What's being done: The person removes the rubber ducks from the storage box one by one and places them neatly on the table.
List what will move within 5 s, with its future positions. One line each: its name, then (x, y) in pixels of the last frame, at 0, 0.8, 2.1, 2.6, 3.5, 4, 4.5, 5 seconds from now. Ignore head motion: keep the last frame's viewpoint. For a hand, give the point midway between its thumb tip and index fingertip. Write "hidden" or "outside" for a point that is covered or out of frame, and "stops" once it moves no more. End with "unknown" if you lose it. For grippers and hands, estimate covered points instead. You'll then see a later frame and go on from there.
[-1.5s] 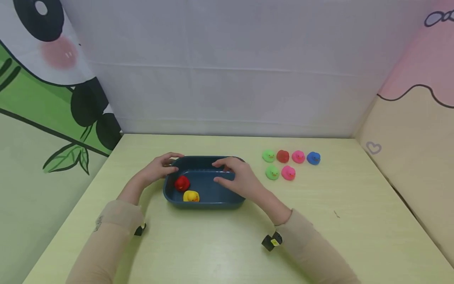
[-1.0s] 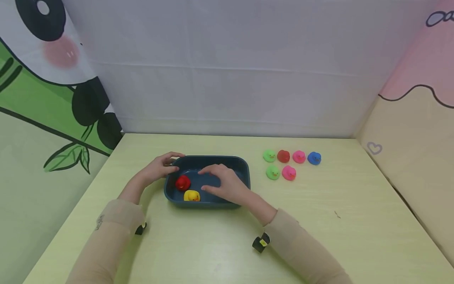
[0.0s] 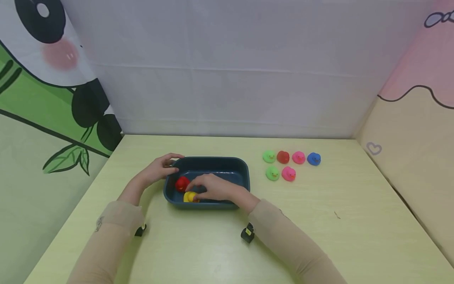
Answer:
yellow rubber duck: (191, 197) (190, 198) (208, 184) (220, 180) (247, 168) (266, 164) (282, 162) (297, 161)
right hand: (184, 196) (185, 199) (202, 183) (214, 179) (242, 170) (261, 165) (280, 163) (293, 162)

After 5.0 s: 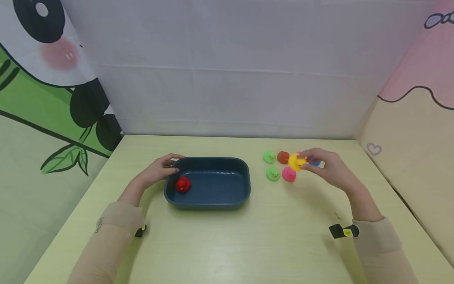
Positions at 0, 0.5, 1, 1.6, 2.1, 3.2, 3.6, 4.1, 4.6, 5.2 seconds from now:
yellow rubber duck: (297, 162) (303, 165) (307, 168) (305, 172) stops
right hand: (293, 163) (299, 166) (301, 168) (300, 171) (300, 171) (297, 161) (291, 157) (280, 151) (261, 150) (234, 158)

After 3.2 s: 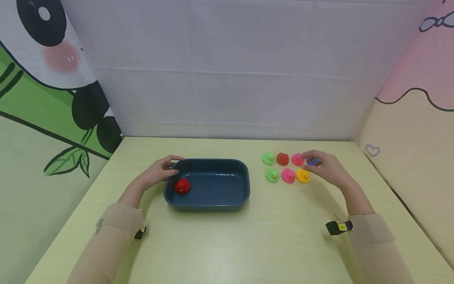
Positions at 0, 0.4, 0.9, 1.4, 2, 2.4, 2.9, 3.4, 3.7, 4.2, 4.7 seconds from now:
right hand: (294, 163) (287, 159) (276, 153) (257, 151) (230, 159) (216, 165) (197, 172) (182, 179) (179, 181) (177, 185) (177, 187)

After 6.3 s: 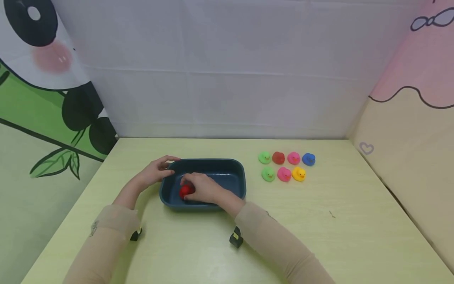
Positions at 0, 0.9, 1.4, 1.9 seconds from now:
red rubber duck: (187, 192) (200, 183) (209, 176) (219, 171)
right hand: (178, 191) (191, 183) (200, 178) (210, 172)

